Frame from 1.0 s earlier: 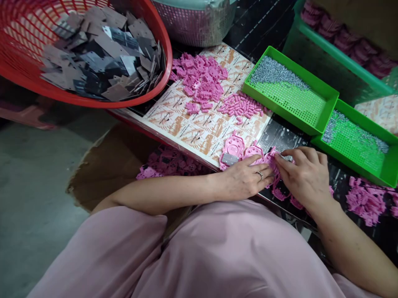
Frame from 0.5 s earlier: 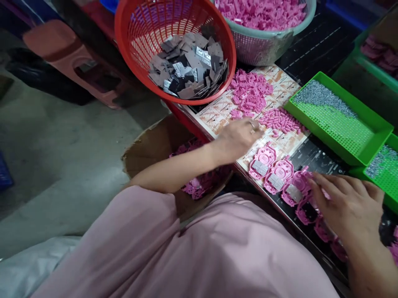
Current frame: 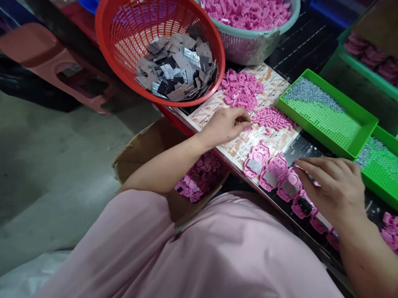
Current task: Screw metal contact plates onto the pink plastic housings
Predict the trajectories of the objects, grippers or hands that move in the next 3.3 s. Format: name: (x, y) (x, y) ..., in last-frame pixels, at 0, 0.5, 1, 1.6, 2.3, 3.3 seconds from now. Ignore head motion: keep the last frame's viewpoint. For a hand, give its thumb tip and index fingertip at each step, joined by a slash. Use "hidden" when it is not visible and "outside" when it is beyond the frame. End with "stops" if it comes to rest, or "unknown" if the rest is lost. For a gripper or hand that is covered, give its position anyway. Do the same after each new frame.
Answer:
left hand: (249, 125)/(249, 124) (284, 149)/(301, 135) (269, 187)/(275, 178) (249, 133)/(251, 132) (234, 110)/(237, 106) (265, 144)/(272, 134)
right hand: (298, 170)/(298, 163) (298, 166)/(296, 157) (282, 165)/(282, 161) (280, 168)/(284, 163) (247, 125)/(247, 124) (278, 148)/(275, 143)

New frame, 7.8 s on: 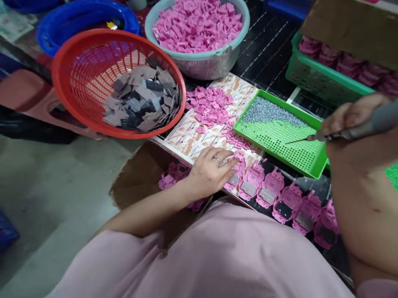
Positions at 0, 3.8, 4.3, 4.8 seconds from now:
grey electric screwdriver: hidden (295, 145) (299, 149) (308, 150)
left hand: (235, 167)/(238, 158) (246, 172)/(249, 159) (245, 154)/(251, 150) (239, 148)/(241, 142)

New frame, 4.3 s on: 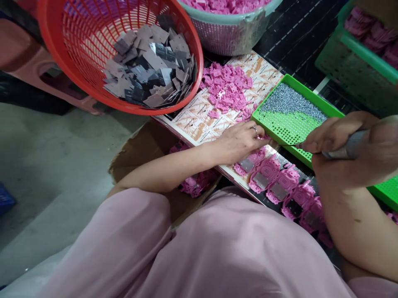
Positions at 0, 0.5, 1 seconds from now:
grey electric screwdriver: (354, 145) (363, 147) (360, 148)
left hand: (258, 146)/(265, 142) (254, 138)/(255, 132) (259, 145)/(258, 141)
right hand: (395, 116)/(335, 151) outside/(345, 155) outside/(344, 152)

